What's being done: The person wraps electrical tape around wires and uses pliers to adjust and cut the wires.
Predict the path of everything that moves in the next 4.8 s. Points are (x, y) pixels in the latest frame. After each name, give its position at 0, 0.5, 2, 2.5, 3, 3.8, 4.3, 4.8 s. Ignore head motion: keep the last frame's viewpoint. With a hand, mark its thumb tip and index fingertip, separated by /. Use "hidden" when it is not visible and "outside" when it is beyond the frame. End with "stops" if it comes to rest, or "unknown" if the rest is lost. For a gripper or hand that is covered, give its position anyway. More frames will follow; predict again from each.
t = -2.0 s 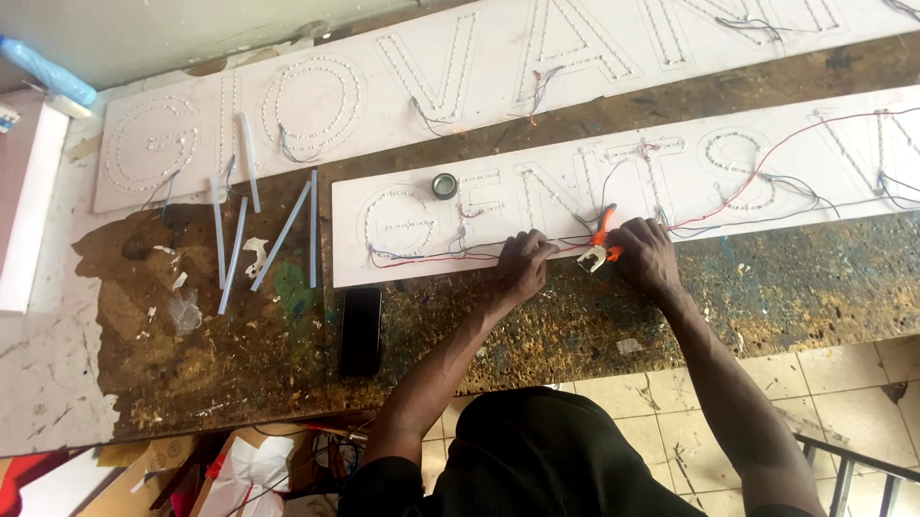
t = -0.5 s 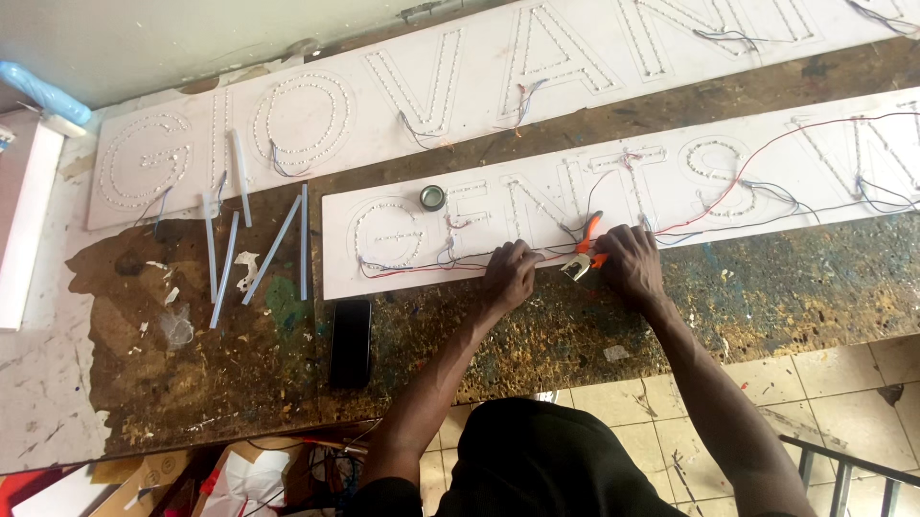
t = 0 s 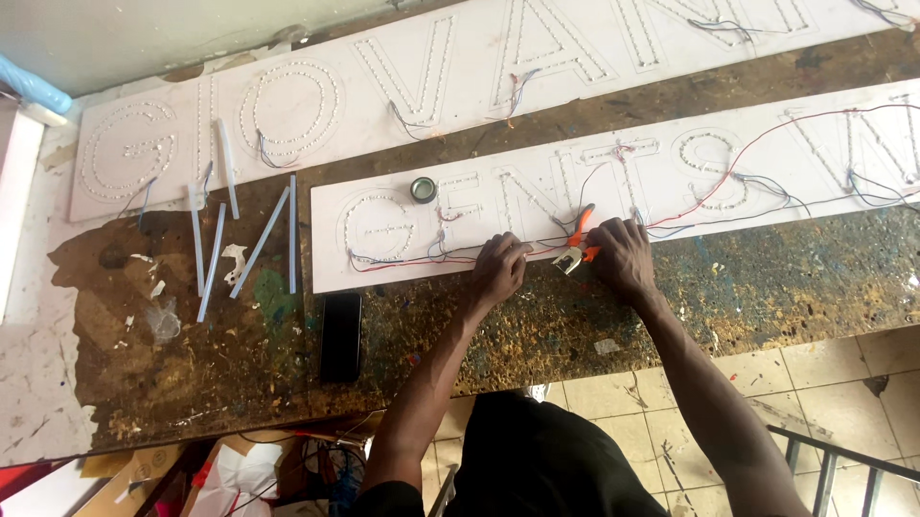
orange-handled pliers: (575, 247) (575, 247) (644, 210) (602, 236) (586, 248) (583, 249) (577, 242) (576, 239)
long red wire: (553, 248) (556, 250) (588, 229) (580, 233) (572, 232) (573, 228) (575, 231) (563, 234)
left hand: (521, 258)/(530, 255) (523, 259)/(535, 257) (561, 232)/(561, 234) (561, 235)/(562, 235) (561, 236)/(561, 238) (557, 234)/(556, 234) (559, 243)/(567, 235) (544, 243)/(551, 240)
right hand: (592, 248)/(591, 240) (592, 248)/(591, 239) (631, 218)/(628, 204) (587, 255)/(598, 238) (583, 273)/(583, 257) (578, 271)/(578, 252) (553, 260)/(564, 243) (556, 257)/(565, 244)

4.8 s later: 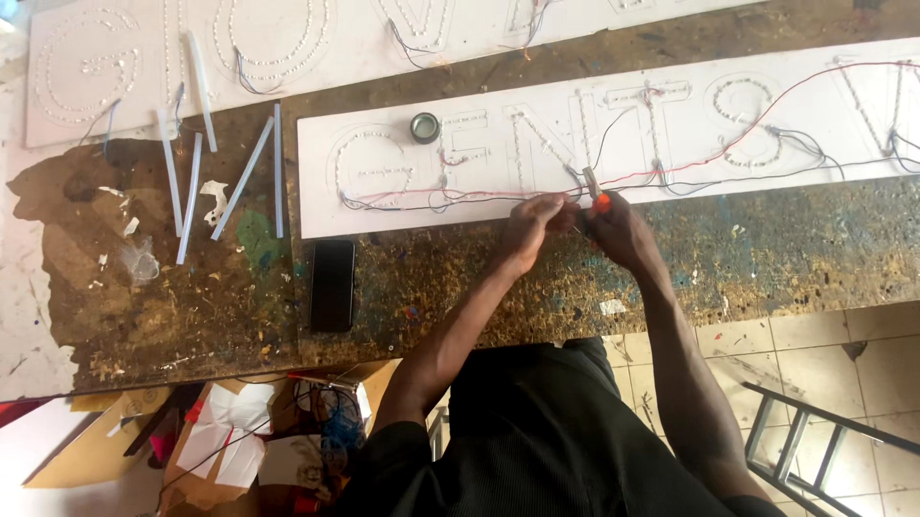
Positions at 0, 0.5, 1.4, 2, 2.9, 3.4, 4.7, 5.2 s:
long red wire: (582, 191) (599, 192) (606, 193) (612, 192) (611, 192) (619, 190) (620, 182) (613, 179)
left hand: (561, 199)/(567, 196) (568, 218)/(573, 214) (588, 194)/(588, 191) (585, 196)/(585, 191) (589, 194)/(587, 198) (576, 187)/(584, 186) (559, 166)/(569, 157) (552, 168)/(566, 157)
right hand: (574, 216)/(583, 202) (573, 232)/(583, 203) (584, 226)/(591, 199) (582, 228)/(591, 202) (586, 226)/(591, 211) (595, 229)/(601, 202) (588, 215)/(589, 207) (584, 213)/(586, 202)

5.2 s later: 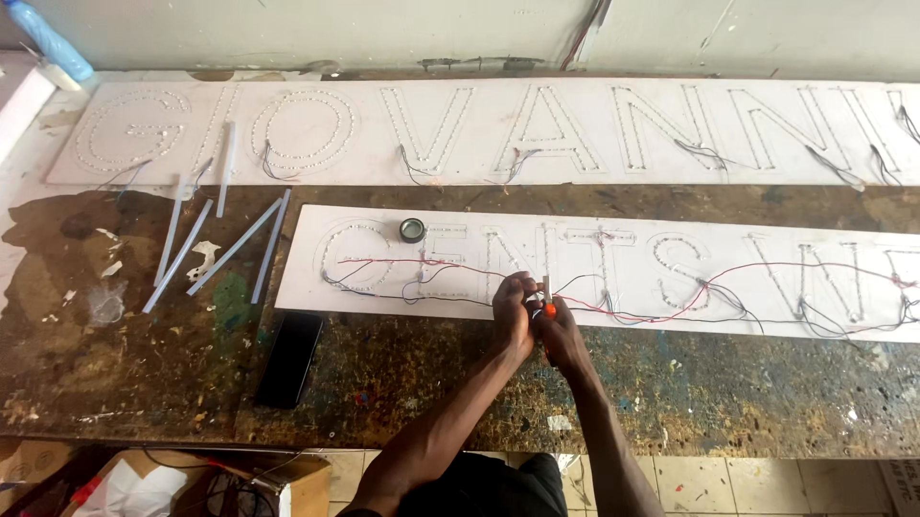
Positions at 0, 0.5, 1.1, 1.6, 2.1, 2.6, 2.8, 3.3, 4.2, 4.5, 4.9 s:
left hand: (513, 281)/(526, 273) (520, 293)/(525, 272) (519, 296)/(520, 276) (523, 296)/(524, 275) (531, 301)/(527, 277) (531, 295)/(525, 275) (529, 286)/(524, 272) (513, 275)/(524, 274) (516, 276)/(525, 275) (513, 272)/(523, 271) (517, 267)/(525, 265)
right hand: (535, 322)/(538, 313) (526, 314)/(533, 309) (522, 310)/(530, 309) (525, 313)/(534, 311) (531, 305)/(543, 304) (532, 310)/(541, 303) (527, 304)/(541, 297) (530, 314)/(533, 305) stops

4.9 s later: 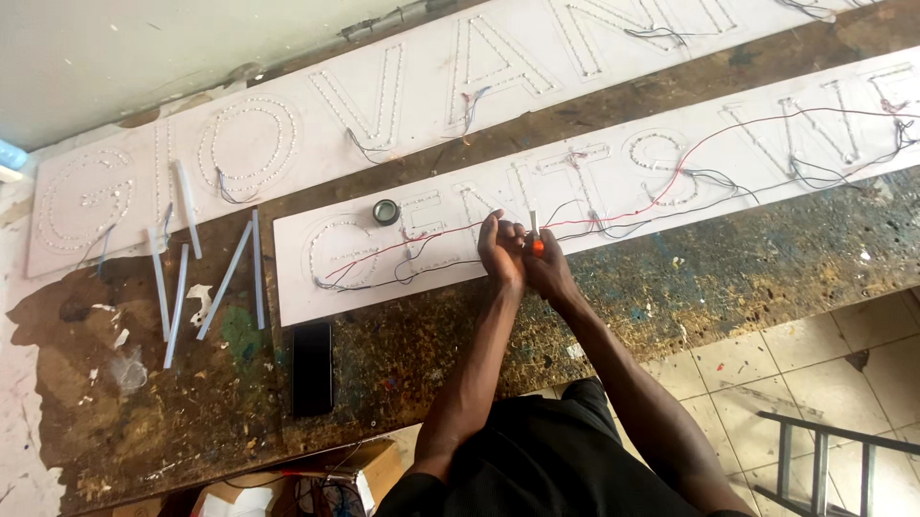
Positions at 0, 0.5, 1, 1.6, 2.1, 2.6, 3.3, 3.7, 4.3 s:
orange-handled pliers: (536, 240) (536, 240) (541, 235) (542, 241) (557, 239) (538, 233) stops
left hand: (492, 215)/(499, 210) (503, 223)/(502, 212) (513, 218)/(505, 216) (504, 219)/(498, 221) (505, 219)/(498, 221) (506, 220)/(502, 219) (512, 226)/(509, 221) (523, 243)/(523, 256) (527, 235)/(531, 220)
right hand: (520, 256)/(519, 239) (515, 250)/(518, 239) (521, 252)/(520, 237) (550, 264)/(535, 232) (564, 255)/(549, 229) (530, 251)/(540, 216) (530, 254)/(539, 219) (532, 248)/(544, 228) (535, 251)/(540, 230)

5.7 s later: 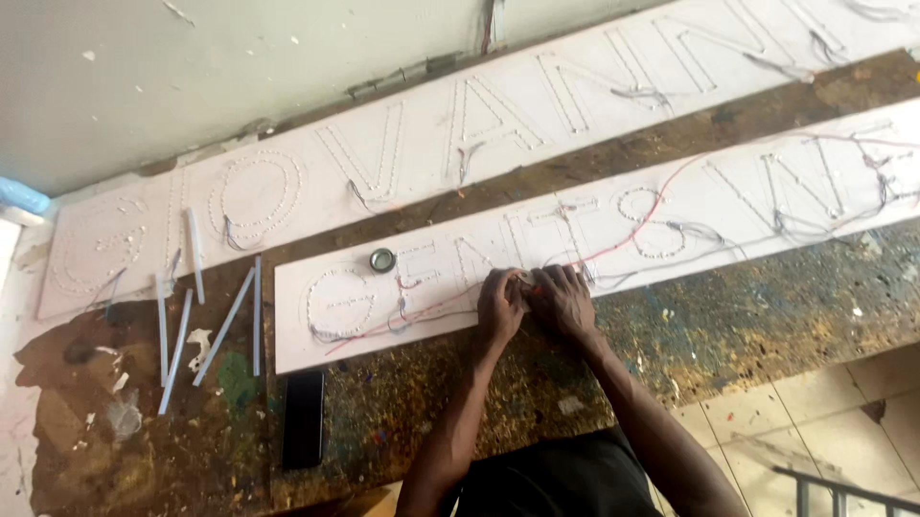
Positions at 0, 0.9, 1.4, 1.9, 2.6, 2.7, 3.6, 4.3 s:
long red wire: (553, 269) (544, 272) (542, 258) (519, 251) (527, 252) stops
left hand: (516, 281)/(520, 270) (519, 282)/(526, 269) (511, 278)/(516, 270) (501, 267)/(499, 268) (500, 264)/(498, 267) (501, 264)/(499, 268) (501, 264)/(501, 266) (508, 261)/(506, 263)

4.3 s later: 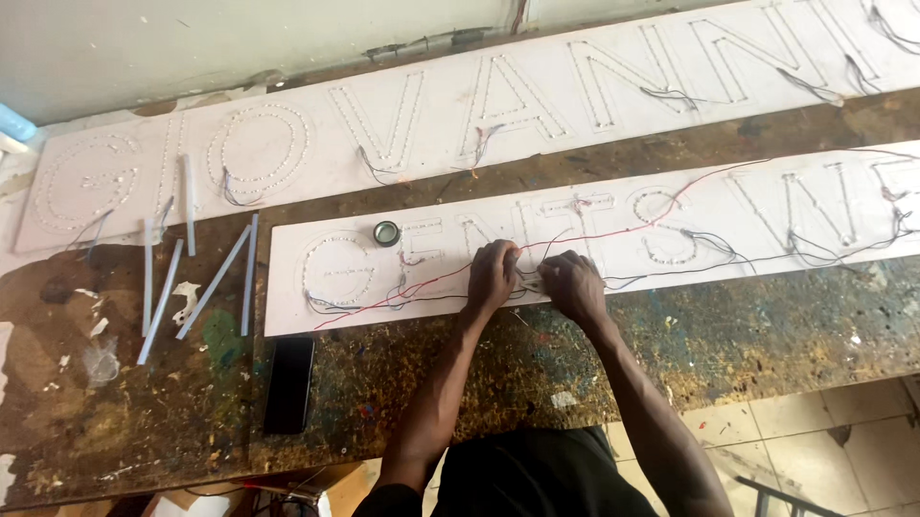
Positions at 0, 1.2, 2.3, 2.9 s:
right hand: (541, 271)/(540, 266) (540, 240)/(533, 237) (535, 246)/(531, 248) (528, 244)/(526, 250)

